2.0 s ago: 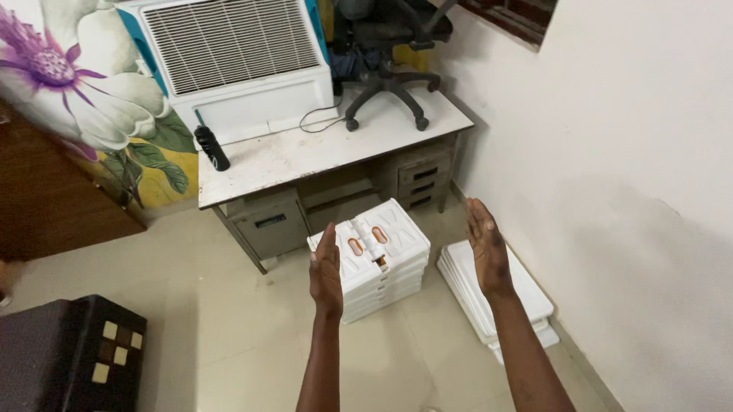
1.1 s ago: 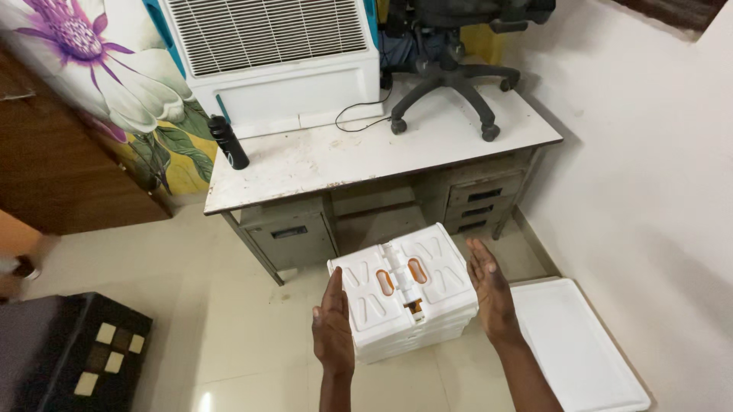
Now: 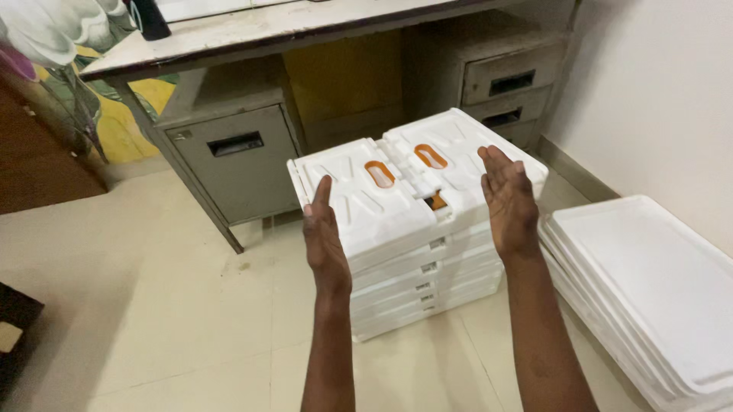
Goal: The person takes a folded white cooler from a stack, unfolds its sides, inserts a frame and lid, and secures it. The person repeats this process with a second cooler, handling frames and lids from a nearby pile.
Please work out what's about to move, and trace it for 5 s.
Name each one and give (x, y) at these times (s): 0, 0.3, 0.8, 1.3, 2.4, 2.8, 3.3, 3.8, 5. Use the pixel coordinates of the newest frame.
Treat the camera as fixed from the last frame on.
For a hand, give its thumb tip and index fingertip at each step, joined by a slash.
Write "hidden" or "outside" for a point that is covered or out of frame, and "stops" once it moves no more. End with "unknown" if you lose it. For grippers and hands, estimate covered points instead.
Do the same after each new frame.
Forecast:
white folding cooler box with orange handles: (412, 181) (412, 181) (412, 181) (412, 181) (372, 210) (377, 209) (373, 217) stops
left hand: (307, 211)/(323, 177) (309, 228)/(324, 191) (289, 227)/(302, 200) (272, 238)/(287, 206) (268, 228)/(281, 202) (296, 234)/(288, 218) (323, 230)/(322, 221) (309, 239)/(324, 256) (333, 237)/(339, 236)
right hand: (522, 164)/(491, 145) (508, 180)/(480, 159) (483, 187)/(474, 175) (438, 210)/(445, 219) (396, 244)/(392, 253) (438, 227)/(431, 226) (420, 228)/(416, 228) (416, 215)/(411, 213) (415, 222)/(409, 221)

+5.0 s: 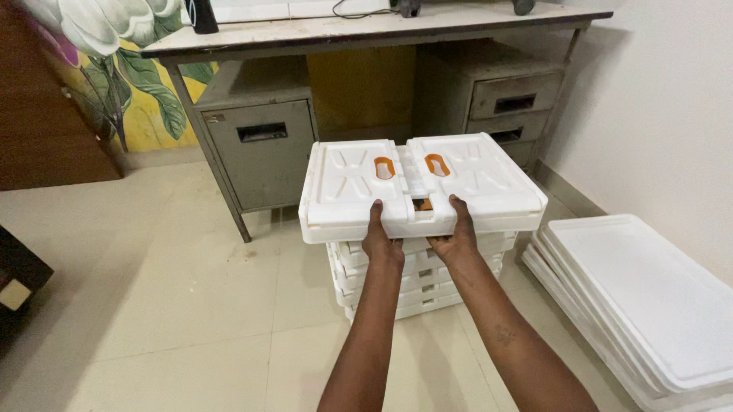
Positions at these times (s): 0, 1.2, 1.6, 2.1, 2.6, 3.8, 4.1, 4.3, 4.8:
white folding cooler box with orange handles: (418, 183) (659, 208) outside outside outside hidden hidden hidden hidden
left hand: (380, 203)/(380, 210) (560, 220)/(547, 222) (690, 273)/(662, 266) outside outside unknown
right hand: (454, 197)/(445, 202) (687, 244)/(676, 244) outside outside outside unknown

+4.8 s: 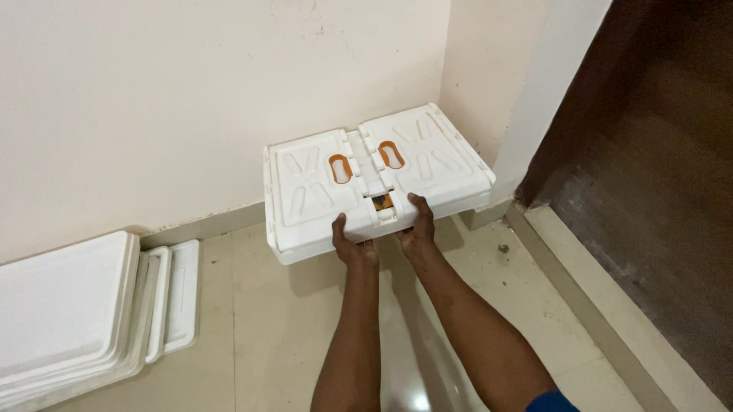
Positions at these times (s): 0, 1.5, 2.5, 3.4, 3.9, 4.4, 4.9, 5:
white folding cooler box with orange handles: (373, 180) (378, 203) (378, 209) (382, 214) (379, 213) (382, 219) (371, 219) (371, 219)
left hand: (341, 215)/(344, 209) (356, 242)/(359, 239) (356, 245)/(358, 244) (370, 249)/(371, 252) (361, 246)/(367, 250) (352, 248)/(358, 251) (299, 260)/(314, 258) (295, 261)/(313, 257)
right hand: (412, 196)/(409, 193) (413, 223)/(408, 224) (409, 225)/(405, 233) (405, 230)/(401, 235) (408, 232)/(412, 241) (432, 224)/(431, 228) (453, 208)/(452, 209) (453, 209)/(456, 209)

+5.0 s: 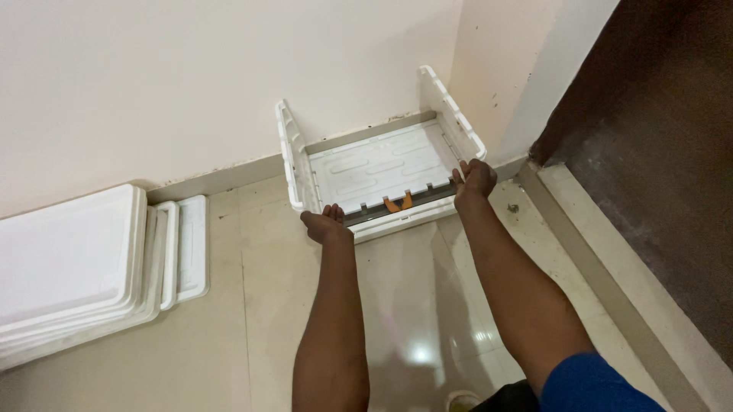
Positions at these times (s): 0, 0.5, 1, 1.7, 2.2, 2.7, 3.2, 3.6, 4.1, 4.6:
left hand: (304, 213)/(323, 210) (313, 217)/(322, 215) (332, 202)/(339, 203) (302, 201)/(319, 208) (297, 195)/(318, 201) (325, 180)/(348, 187) (327, 162)/(343, 170) (322, 163)/(334, 171) (342, 124)/(348, 141) (325, 141)/(337, 158)
right hand: (471, 163)/(474, 163) (484, 164)/(502, 153) (445, 164)/(440, 162) (395, 161)/(391, 161) (398, 163)/(396, 171) (398, 145)/(403, 154) (392, 145)/(398, 148) (397, 149)/(402, 152) (388, 155)/(392, 164) (402, 157)/(409, 164)

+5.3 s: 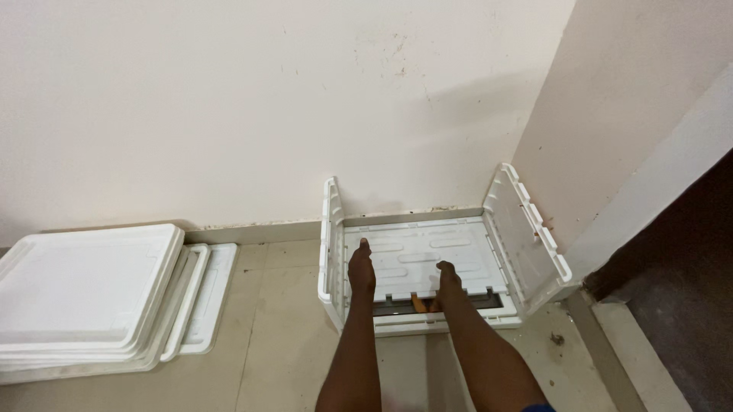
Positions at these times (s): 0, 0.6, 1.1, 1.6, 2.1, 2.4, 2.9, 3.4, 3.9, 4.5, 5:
white folding cooler box with orange handles: (426, 261) (426, 261) (426, 261) (426, 261) (432, 263) (433, 264) (430, 255) (431, 251) (431, 246) (428, 246) (432, 253)
left hand: (364, 240)/(369, 248) (356, 238)/(361, 245) (348, 238)/(353, 243) (354, 238)/(357, 243) (357, 237)/(361, 241) (344, 236)/(329, 236) (343, 246)/(318, 246) (337, 249)/(322, 249) (341, 251)/(321, 249) (351, 254)/(322, 247) (365, 253)/(345, 236)
right hand: (439, 264)/(443, 273) (454, 250)/(461, 261) (444, 260)/(450, 271) (432, 266)/(435, 274) (434, 244)/(434, 248) (431, 224)/(432, 224) (425, 197)/(431, 202) (424, 175)/(428, 180) (403, 184)/(412, 175) (404, 193)/(411, 182) (493, 224)/(498, 205)

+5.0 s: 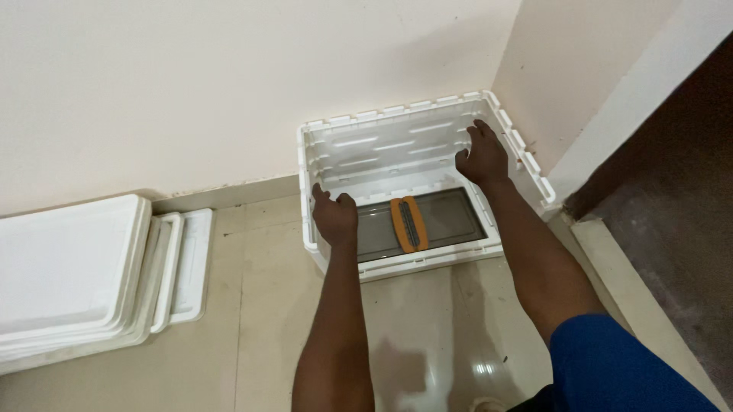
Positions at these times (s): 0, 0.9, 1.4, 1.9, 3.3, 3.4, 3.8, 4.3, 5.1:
left hand: (340, 198)/(316, 184) (335, 200)/(303, 192) (324, 198)/(305, 186) (297, 189)/(292, 182) (307, 195)/(294, 183) (307, 194)/(294, 183) (307, 194)/(295, 184) (303, 194)/(293, 186) (303, 187)/(305, 188)
right hand: (468, 152)/(471, 131) (495, 157)/(514, 142) (430, 189)/(429, 168) (384, 206)/(389, 189) (379, 218)/(381, 185) (379, 219)/(381, 187) (376, 209)/(383, 187) (381, 212)/(383, 199) (379, 198)/(376, 187)

